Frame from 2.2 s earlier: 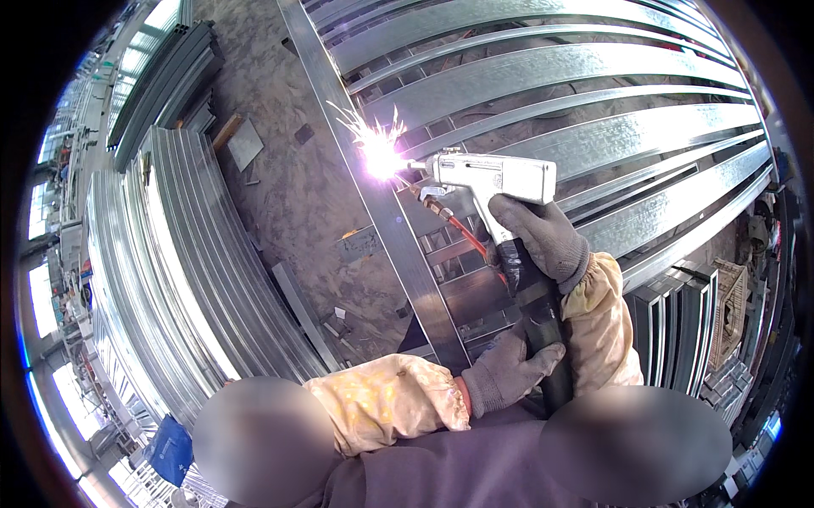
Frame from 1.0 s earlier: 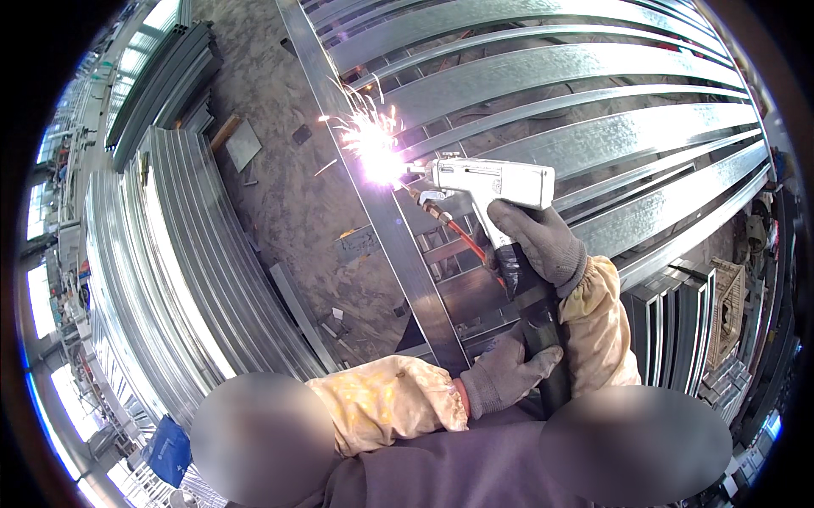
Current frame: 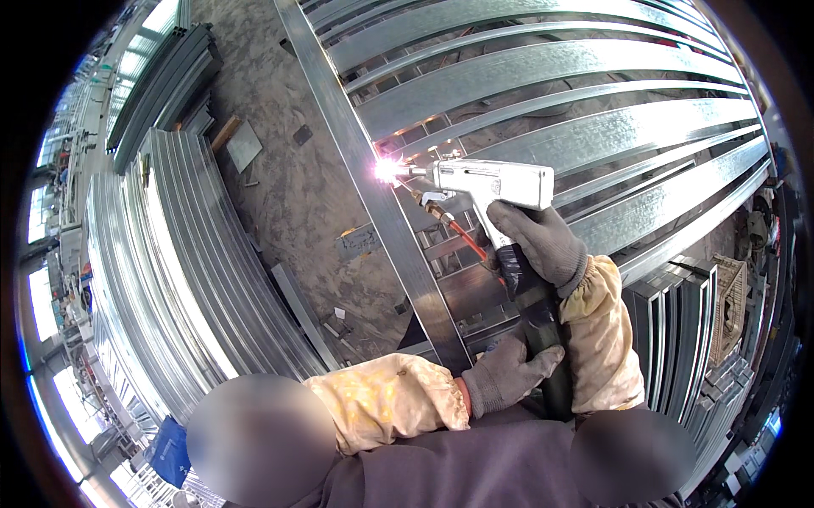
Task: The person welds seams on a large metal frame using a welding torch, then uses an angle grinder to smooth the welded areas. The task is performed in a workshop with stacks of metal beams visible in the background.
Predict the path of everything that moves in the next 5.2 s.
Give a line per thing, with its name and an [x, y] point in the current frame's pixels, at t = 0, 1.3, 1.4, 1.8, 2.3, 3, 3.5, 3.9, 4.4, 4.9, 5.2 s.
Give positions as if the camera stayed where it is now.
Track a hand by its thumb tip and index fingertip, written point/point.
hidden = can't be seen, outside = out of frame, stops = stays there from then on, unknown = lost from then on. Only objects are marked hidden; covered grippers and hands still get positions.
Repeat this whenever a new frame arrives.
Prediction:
silver handheld laser welding torch: [488, 196] [488, 186] [489, 187] [487, 188] [488, 191] [489, 196] [488, 196] [489, 195] [508, 221] stops
left hand: [560, 352]/[553, 354] [560, 345]/[553, 338] [559, 345]/[553, 345] [559, 347]/[551, 335] [561, 348]/[555, 339] [559, 353]/[552, 355] [558, 352]/[550, 347] [560, 351]/[552, 351] [566, 368]/[553, 376] [566, 357]/[553, 367] [562, 356]/[552, 366]
right hand: [493, 215]/[489, 194] [493, 217]/[484, 195] [493, 213]/[486, 191] [492, 207]/[485, 193] [493, 209]/[484, 200] [495, 214]/[487, 200] [493, 221]/[487, 201] [497, 213]/[484, 209] [518, 231]/[503, 224] [515, 225]/[499, 225] [512, 225]/[495, 228]

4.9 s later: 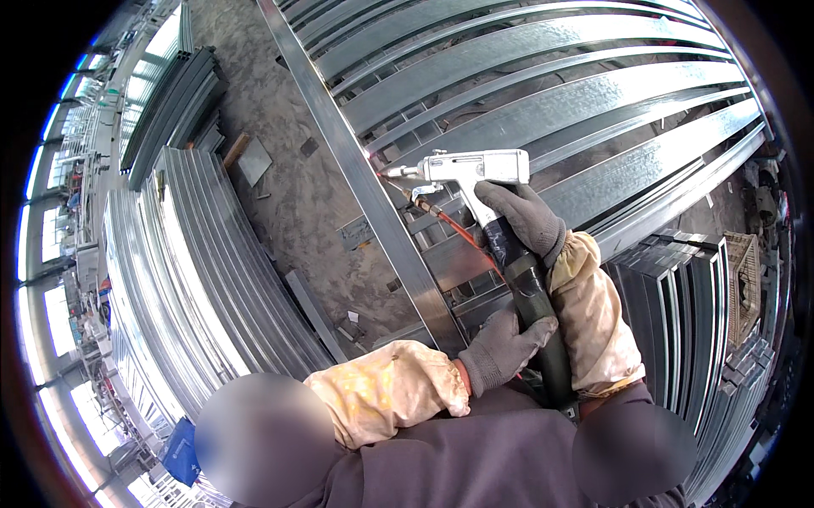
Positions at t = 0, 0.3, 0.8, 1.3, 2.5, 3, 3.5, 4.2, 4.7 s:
silver handheld laser welding torch: [473, 185] [470, 185] [471, 186] [473, 189] [476, 199] [480, 203] [484, 208] [486, 214] [488, 219]
left hand: [553, 319]/[544, 332] [551, 318]/[543, 332] [550, 321]/[544, 329] [554, 322]/[547, 332] [559, 334]/[550, 344] [561, 339]/[551, 344] [562, 344]/[552, 354] [564, 348]/[552, 363] [564, 353]/[551, 369]
right hand: [481, 185]/[471, 192] [478, 186]/[467, 195] [478, 184]/[468, 192] [479, 189]/[468, 198] [485, 202]/[474, 209] [488, 204]/[477, 211] [490, 210]/[478, 218] [494, 217]/[482, 228] [496, 221]/[485, 232]

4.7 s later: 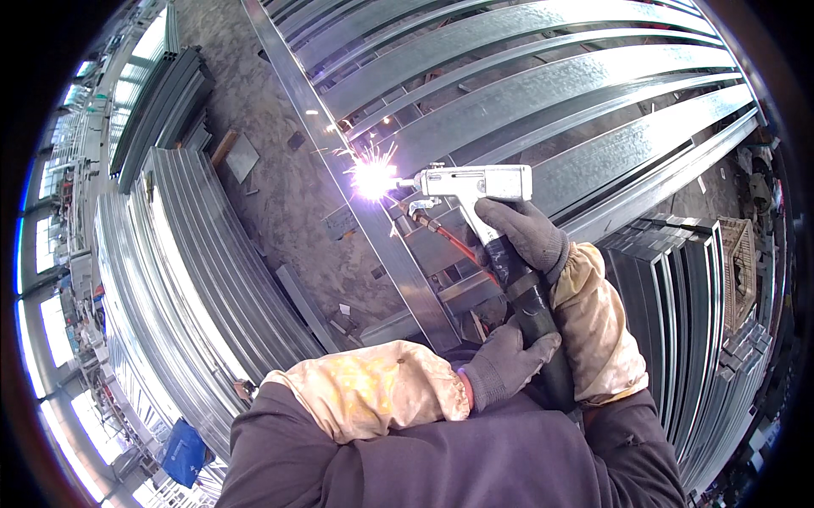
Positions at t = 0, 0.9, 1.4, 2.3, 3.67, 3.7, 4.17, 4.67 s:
silver handheld laser welding torch: [473, 199] [479, 210] [478, 216] hidden [507, 216] [505, 213] [500, 206] [495, 204]
left hand: [557, 338]/[543, 354] [557, 348]/[544, 361] [552, 359]/[539, 371] outside/[615, 459] [572, 300]/[575, 292] [571, 300]/[574, 291] [565, 291]/[565, 280] [562, 291]/[560, 285]
right hand: [481, 201]/[470, 213] [485, 218]/[472, 220] [481, 225]/[471, 227] unknown

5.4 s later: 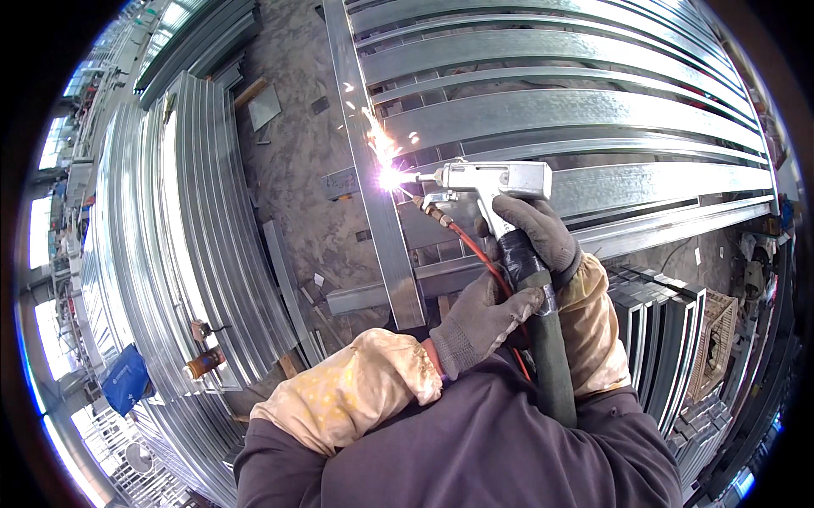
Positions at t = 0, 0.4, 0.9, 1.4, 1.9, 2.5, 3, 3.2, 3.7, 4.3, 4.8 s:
silver handheld laser welding torch: [491, 194] [492, 198] [492, 207] [502, 215] [500, 219] [499, 222] [499, 226] [499, 229] [501, 234] [503, 240] [503, 244]
left hand: [537, 290]/[538, 287] [540, 293]/[542, 288] [540, 300]/[541, 297] [552, 316]/[547, 318] [550, 316]/[549, 312] [547, 318]/[546, 311] [549, 322]/[546, 320] [546, 327]/[545, 324] [551, 330]/[548, 327] [552, 334]/[550, 332] [553, 338]/[548, 335]
right hand: [502, 200]/[488, 211] [501, 219]/[486, 204] [500, 212]/[489, 213] [513, 224]/[500, 216] [508, 240]/[499, 225] [507, 242]/[493, 225] [507, 242]/[497, 243] [506, 236]/[493, 234] [512, 242]/[498, 242] [511, 248]/[497, 250] [511, 253]/[500, 256]

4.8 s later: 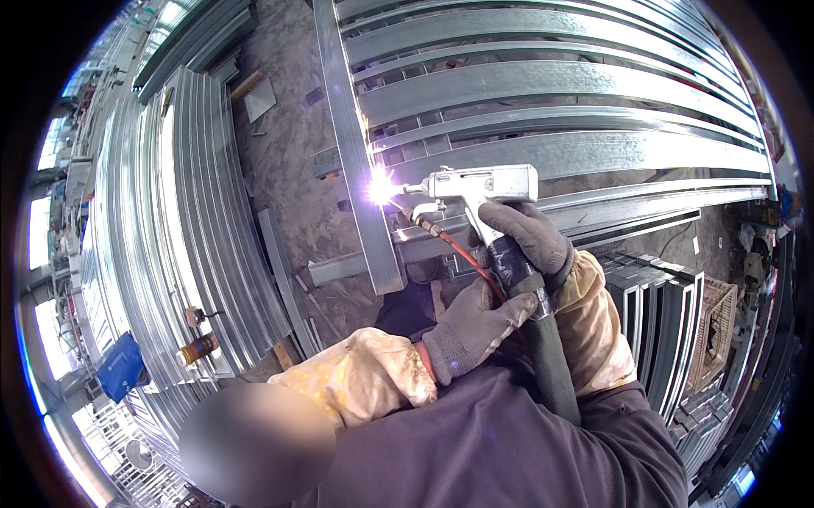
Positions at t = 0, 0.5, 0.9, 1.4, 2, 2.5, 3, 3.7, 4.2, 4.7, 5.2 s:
silver handheld laser welding torch: [478, 201] [479, 205] [480, 209] [482, 214] [484, 218] [492, 219] [515, 236] [490, 253] [490, 256] [490, 258] [491, 263]
left hand: [534, 296]/[530, 296] [535, 299]/[536, 296] [538, 303]/[538, 302] [539, 308]/[540, 304] [542, 309]/[541, 307] [548, 317]/[549, 313] [568, 327]/[565, 330] [535, 347]/[536, 350] [535, 354]/[535, 355] [535, 352]/[538, 349] [536, 359]/[540, 356]
right hand: [487, 210]/[478, 216] [488, 214]/[478, 221] [490, 219]/[480, 221] [490, 221]/[480, 233] [490, 229]/[478, 236] [499, 236]/[484, 244] [522, 246]/[503, 247] [496, 263]/[483, 263] [493, 268]/[481, 271] [494, 272]/[478, 270] [492, 277]/[480, 285]

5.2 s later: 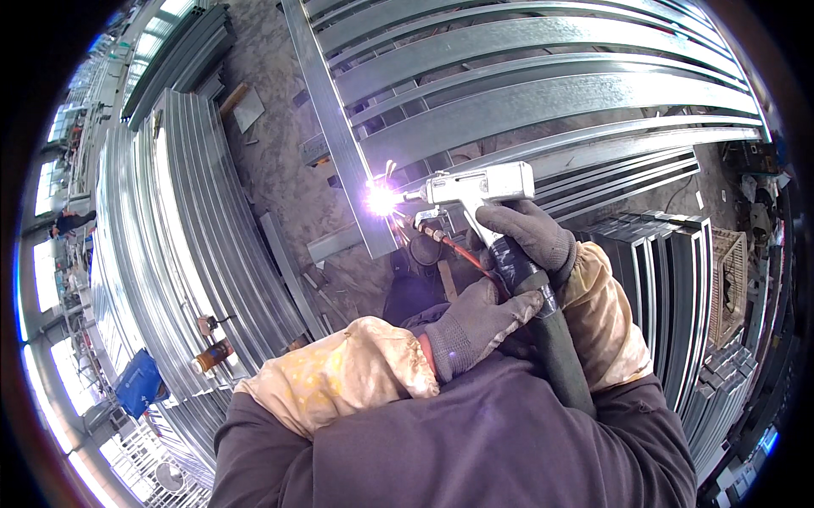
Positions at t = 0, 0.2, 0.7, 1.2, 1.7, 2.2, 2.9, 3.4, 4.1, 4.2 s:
silver handheld laser welding torch: [476, 202] [477, 204] [477, 209] [492, 212] [335, 37] [101, 200] [77, 243] [152, 212] [177, 185] [171, 187]
left hand: [540, 296]/[544, 297] [539, 298]/[543, 302] [539, 299]/[543, 306] [555, 317]/[552, 320] [496, 296]/[466, 209] [226, 302]/[219, 255] [128, 291]/[126, 290] [176, 260]/[169, 258] [183, 224]/[176, 223] [180, 218]/[171, 216]
right hand: [479, 214]/[470, 228] [482, 215]/[472, 227] [482, 223]/[470, 223] [496, 235]/[482, 230] [325, 123]/[301, 96] [104, 250]/[101, 232] [265, 221]/[271, 199] [264, 182]/[272, 166] [277, 134]/[291, 134] [258, 123]/[269, 126]

